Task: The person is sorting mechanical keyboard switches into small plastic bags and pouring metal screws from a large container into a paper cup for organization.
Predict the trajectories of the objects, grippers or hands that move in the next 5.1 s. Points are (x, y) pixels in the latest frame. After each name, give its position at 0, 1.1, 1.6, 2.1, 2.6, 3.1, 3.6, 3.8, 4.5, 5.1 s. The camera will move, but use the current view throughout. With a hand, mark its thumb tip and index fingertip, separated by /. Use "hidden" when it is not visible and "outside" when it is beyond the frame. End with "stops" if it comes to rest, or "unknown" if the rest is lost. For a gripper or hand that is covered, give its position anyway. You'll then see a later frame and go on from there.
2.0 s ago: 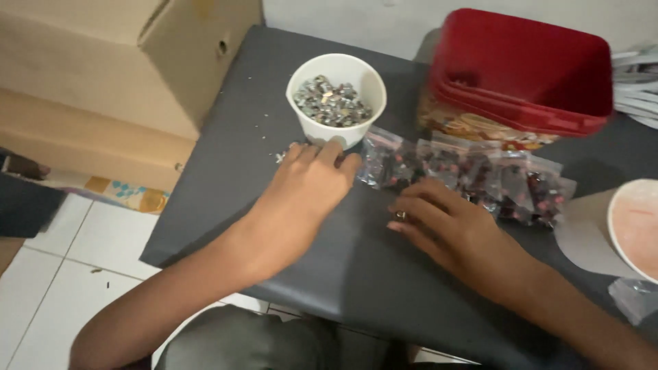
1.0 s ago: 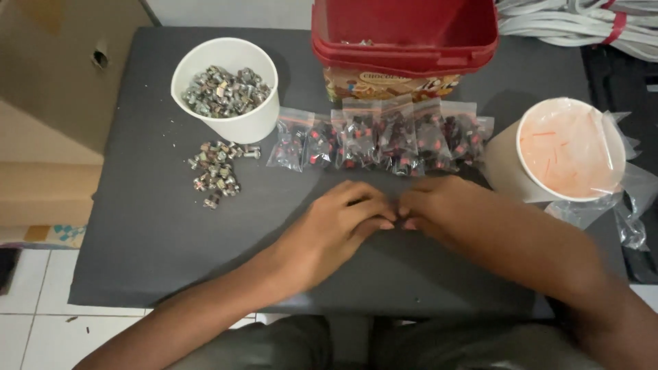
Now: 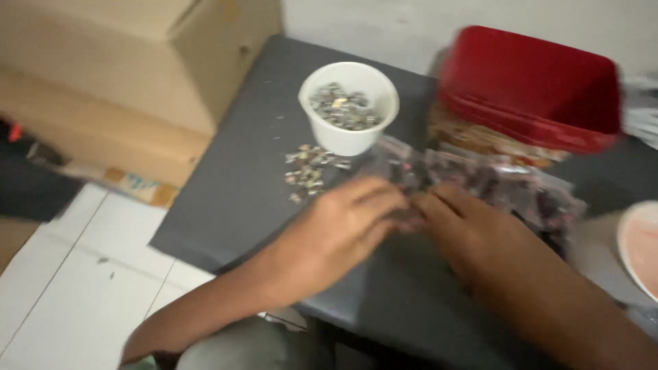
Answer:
small bunch of metal screws: hidden (320, 192) (415, 221) (467, 261) (465, 266) (454, 264) hidden hidden hidden hidden
left hand: (392, 222)/(408, 207) (303, 196)/(305, 188) (394, 221)/(411, 209) (457, 261)/(466, 250) (450, 278)/(466, 252) (444, 274)/(453, 252) (301, 205)/(310, 180) (270, 213)/(292, 195) (258, 207)/(284, 182) (270, 202)/(289, 177)
right hand: (459, 247)/(409, 215) (331, 198)/(319, 190) (426, 242)/(424, 231) (487, 266)/(480, 254) (466, 302)/(453, 259) (456, 274)/(455, 260) (339, 196)/(327, 179) (312, 195)/(304, 179) (308, 203)/(297, 186) (310, 195)/(301, 185)

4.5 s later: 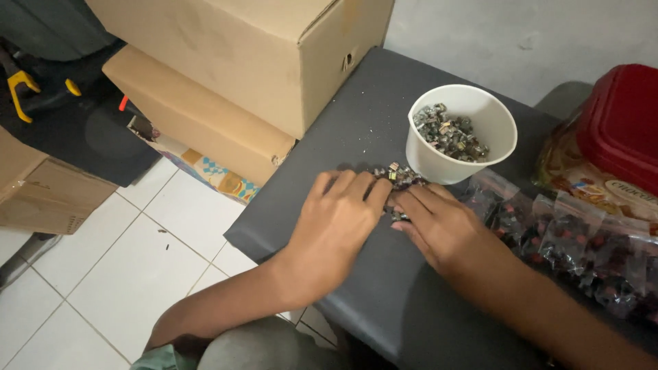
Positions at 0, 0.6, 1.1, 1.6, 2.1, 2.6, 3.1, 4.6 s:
small bunch of metal screws: (397, 214) (404, 213) (414, 215) (630, 326) (610, 355) (596, 359) (607, 350) hidden
left hand: (339, 220)/(376, 201) (355, 218)/(382, 197) (356, 225)/(392, 211) (602, 324)/(599, 309) (585, 346)/(596, 337) (575, 350)/(592, 338) (591, 306)/(616, 293) (396, 199)/(406, 167)
right hand: (395, 227)/(387, 207) (405, 222)/(395, 209) (414, 225)/(403, 211) (603, 345)/(608, 312) (608, 364)/(590, 346) (596, 360)/(578, 343) (599, 314)/(604, 278) (409, 217)/(399, 193)

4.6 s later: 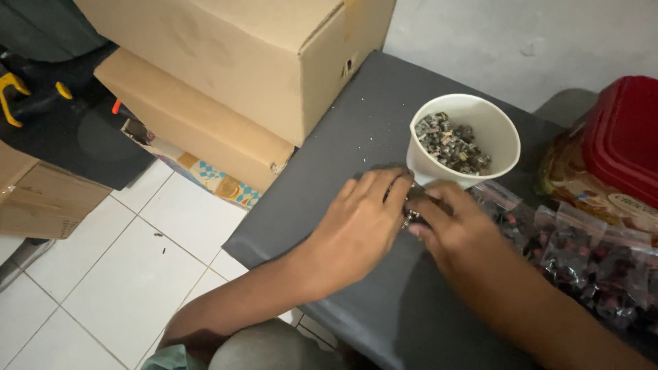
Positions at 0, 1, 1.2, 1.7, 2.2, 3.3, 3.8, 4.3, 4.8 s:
white paper cup of metal screws: (463, 141) (441, 168) (435, 174) stops
left hand: (401, 213)/(411, 181) (435, 236)/(377, 196) (413, 248)/(383, 220) (400, 235)/(394, 236) (373, 254)/(406, 251) outside/(602, 364) outside outside outside
right hand: (414, 231)/(404, 207) (483, 278)/(440, 214) (459, 277)/(432, 231) (446, 247)/(430, 255) (441, 248)/(427, 255) outside outside outside outside

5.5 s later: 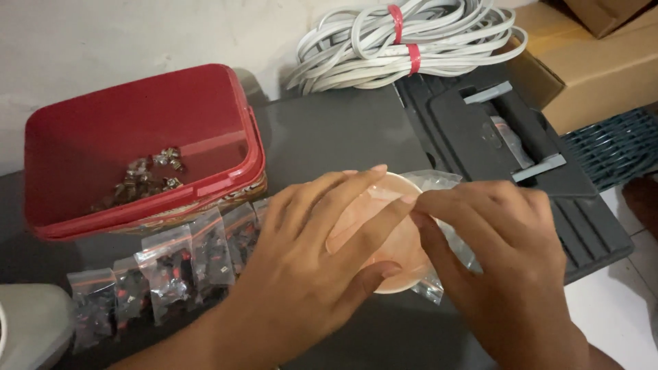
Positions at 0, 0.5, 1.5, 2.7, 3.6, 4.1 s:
small empty clear zip bag: (403, 214) (391, 256) outside outside outside outside
left hand: (392, 269)/(409, 204) (348, 282)/(345, 253) outside outside outside outside
right hand: (426, 210)/(420, 211) (429, 264)/(462, 259) outside/(154, 346) outside outside outside

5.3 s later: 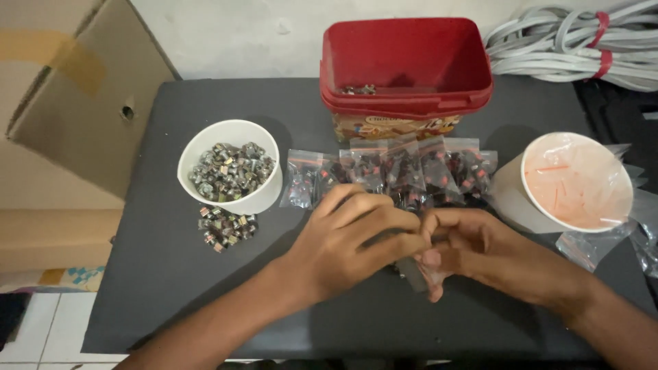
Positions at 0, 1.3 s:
small empty clear zip bag: (417, 270) (414, 243)
left hand: (412, 230)/(421, 237) (436, 279)/(406, 236)
right hand: (419, 256)/(429, 264) (434, 244)/(421, 246)

